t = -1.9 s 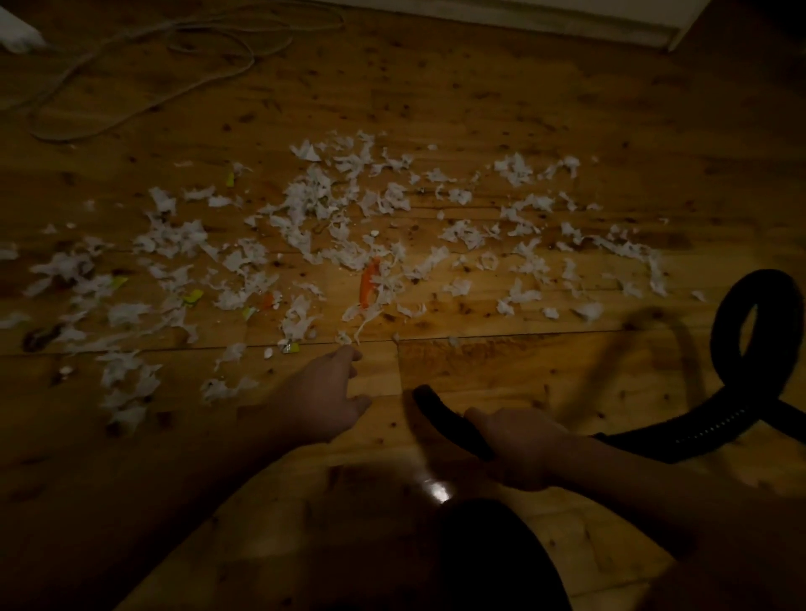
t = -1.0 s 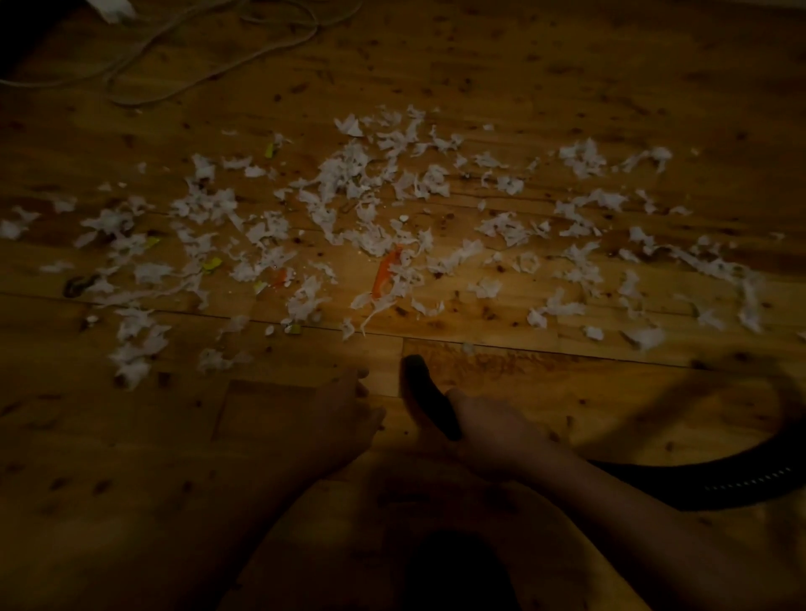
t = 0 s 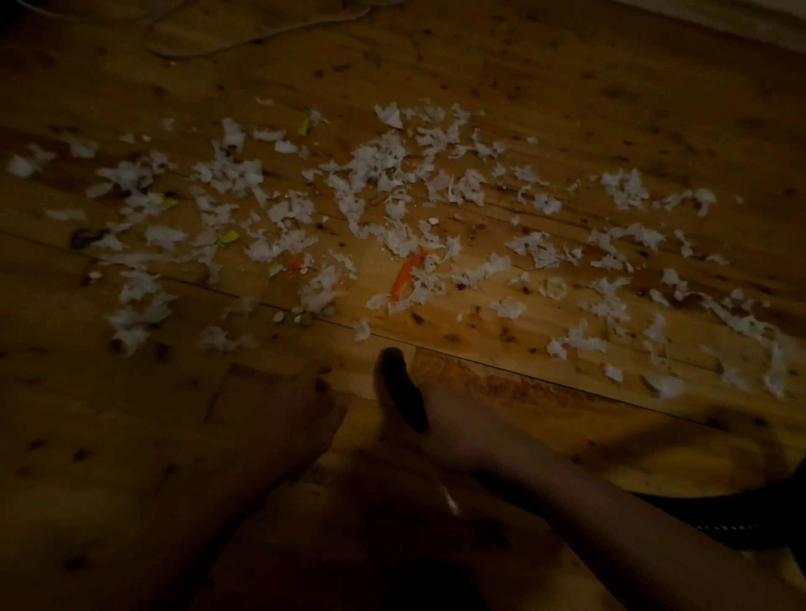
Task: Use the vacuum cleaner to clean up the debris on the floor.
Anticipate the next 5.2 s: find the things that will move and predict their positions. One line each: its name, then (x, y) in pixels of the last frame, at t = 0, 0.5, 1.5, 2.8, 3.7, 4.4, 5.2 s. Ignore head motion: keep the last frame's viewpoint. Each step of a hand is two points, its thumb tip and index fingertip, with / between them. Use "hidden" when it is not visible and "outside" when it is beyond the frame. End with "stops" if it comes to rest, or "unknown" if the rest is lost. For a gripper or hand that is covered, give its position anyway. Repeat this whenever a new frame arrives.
black vacuum hose with curved handle: (408, 401) (356, 397) (421, 359) (366, 407) (304, 366) (257, 346) (174, 303)
left hand: (346, 400)/(330, 359) (306, 386)/(296, 340) (330, 369)/(325, 348) (145, 394)/(138, 358) (116, 390)/(87, 375) (91, 377)/(65, 366) outside
right hand: (393, 430)/(403, 402) (370, 430)/(360, 411) (419, 398)/(430, 333) (362, 456)/(391, 443) (291, 404)/(322, 387) (246, 378)/(283, 357) (173, 331)/(210, 319)

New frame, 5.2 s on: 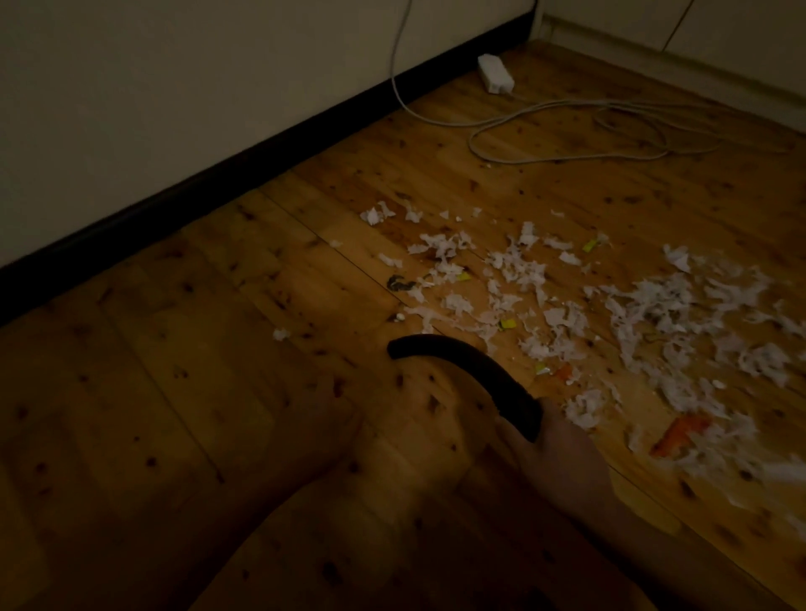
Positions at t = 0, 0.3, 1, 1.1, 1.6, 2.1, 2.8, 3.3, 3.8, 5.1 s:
black vacuum hose with curved handle: (502, 388) (495, 366) (397, 333) (392, 331) (443, 337) (488, 432) (511, 428) (584, 421) (631, 451) (616, 592)
left hand: (350, 403)/(340, 391) (342, 397)/(331, 374) (287, 384)/(265, 366) (283, 385)/(261, 370) (347, 382)/(325, 360) (386, 398)/(377, 365) (416, 403)/(405, 374) (463, 410)/(449, 394) (460, 428)/(446, 400) (541, 468)/(520, 434)
right hand: (497, 414)/(525, 415) (489, 393)/(518, 399) (391, 351)/(417, 354) (386, 347)/(412, 353) (439, 358)/(468, 353) (485, 473)/(514, 448) (508, 475)/(536, 429) (612, 461)/(619, 407) (679, 497)/(675, 434) outside/(619, 588)

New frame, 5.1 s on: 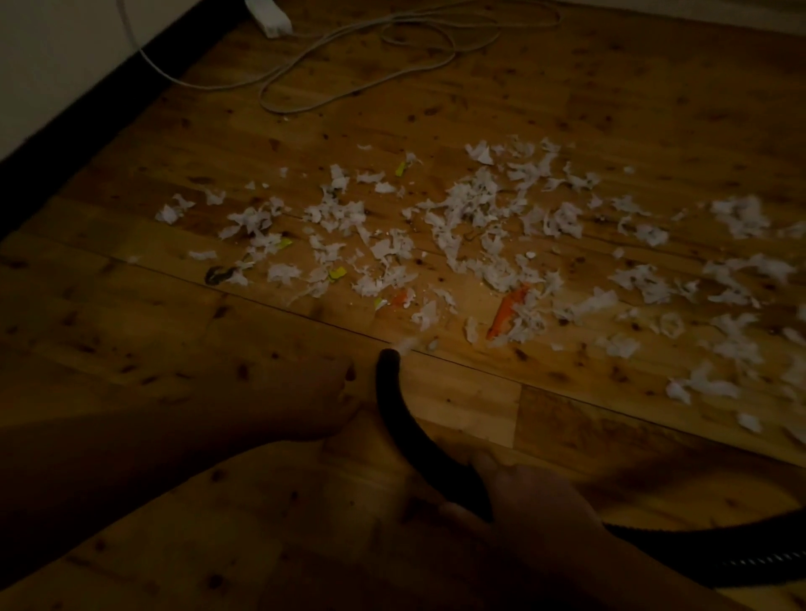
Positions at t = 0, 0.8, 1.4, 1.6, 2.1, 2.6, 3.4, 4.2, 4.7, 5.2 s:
black vacuum hose with curved handle: (445, 472) (528, 481) (582, 499) (602, 499) (670, 516) (710, 539) (729, 534) (751, 493) (762, 488) (771, 515)
left hand: (367, 397)/(352, 374) (404, 397)/(393, 369) (456, 405)/(442, 377) (477, 385)/(464, 358) (542, 395)/(530, 362) (614, 420)/(597, 386) (668, 414)/(651, 386) (715, 383)/(674, 346) (669, 375)/(641, 345) (654, 393)/(646, 360)
right hand: (433, 508)/(460, 465) (517, 508)/(523, 454) (579, 531)/(579, 476) (599, 533)/(599, 483) (674, 548)/(670, 507) (715, 573)/(701, 513) (745, 563)/(734, 524) (748, 515)/(718, 471) (776, 509)/(744, 479) (762, 534)/(742, 472)

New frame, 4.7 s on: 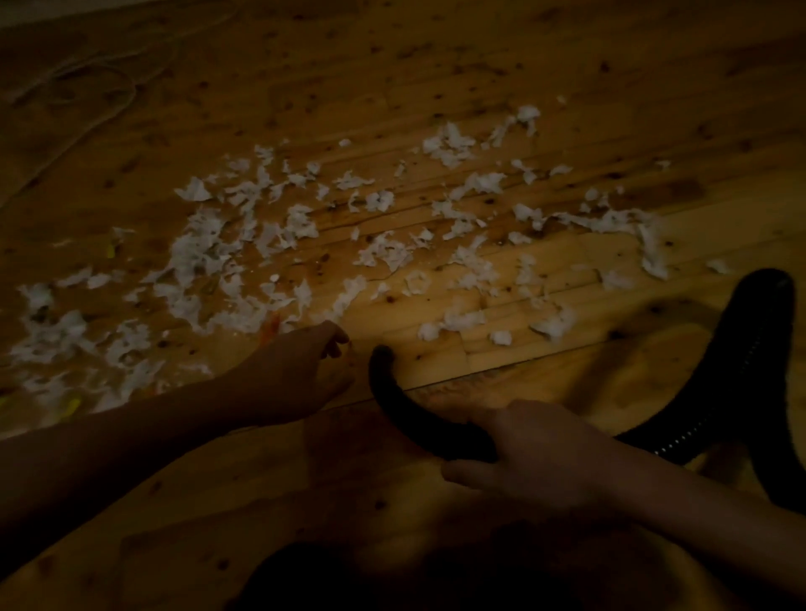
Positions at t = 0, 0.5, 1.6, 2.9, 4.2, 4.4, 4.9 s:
black vacuum hose with curved handle: (448, 440) (460, 461) (557, 460) (620, 425) (704, 376) (722, 374) (733, 347)
left hand: (360, 370)/(349, 342) (374, 382)/(370, 347) (431, 378)/(430, 341) (540, 341)/(508, 357) (578, 354)/(564, 342) (581, 354)/(567, 341) (576, 353)/(560, 340)
right hand: (439, 469)/(452, 428) (441, 495)/(449, 422) (538, 478)/(564, 454) (608, 440)/(636, 436) (690, 389)/(710, 397) (709, 386)/(731, 398) (717, 357)/(738, 370)

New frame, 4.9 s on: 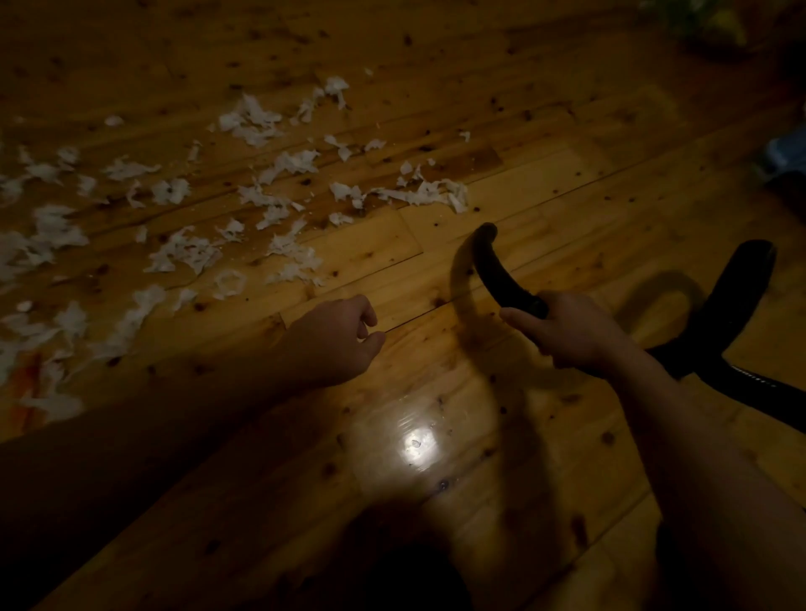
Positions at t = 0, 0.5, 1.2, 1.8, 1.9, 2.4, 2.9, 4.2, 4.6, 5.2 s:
black vacuum hose with curved handle: (514, 296) (473, 309) (404, 362) (369, 366) (365, 368) (306, 388) (246, 407) (94, 494) (79, 514) outside
left hand: (387, 328)/(375, 318) (371, 321)/(359, 313) (301, 332)/(290, 327) (261, 352)/(251, 342) (257, 353)/(247, 342) (214, 379)/(204, 368) (149, 413)/(143, 393) outside outside outside
right hand: (501, 308)/(522, 315) (463, 323)/(489, 326) (395, 384)/(426, 365) (363, 391)/(391, 367) (359, 394)/(386, 369) (304, 418)/(332, 391) (243, 441)/(284, 400) (85, 532)/(87, 494) (60, 587)/(81, 493) outside

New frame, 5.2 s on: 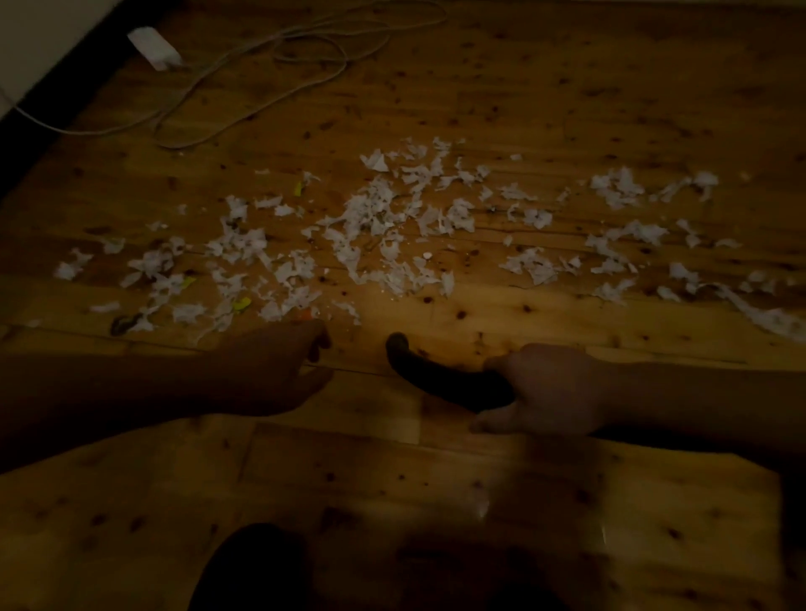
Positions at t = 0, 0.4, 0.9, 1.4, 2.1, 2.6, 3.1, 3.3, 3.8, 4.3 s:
black vacuum hose with curved handle: (461, 387) (378, 402) (369, 427) (352, 419) (339, 405) (321, 400) (307, 388) (301, 383) (271, 388) (250, 392)
left hand: (337, 369)/(336, 338) (303, 392)/(305, 366) (290, 373)/(285, 352) (293, 370)/(286, 354) (283, 370)/(275, 357) (269, 364)/(262, 351) (257, 361)/(250, 350) (251, 359)/(244, 345) (224, 358)/(218, 340) (206, 366)/(203, 352)
right hand: (463, 422)/(476, 391) (368, 434)/(394, 402) (357, 457)/(370, 405) (337, 453)/(345, 387) (325, 436)/(350, 398) (308, 430)/(333, 391) (293, 415)/(318, 374) (287, 409)/(311, 370) (258, 417)/(288, 382) (234, 420)/(266, 386)

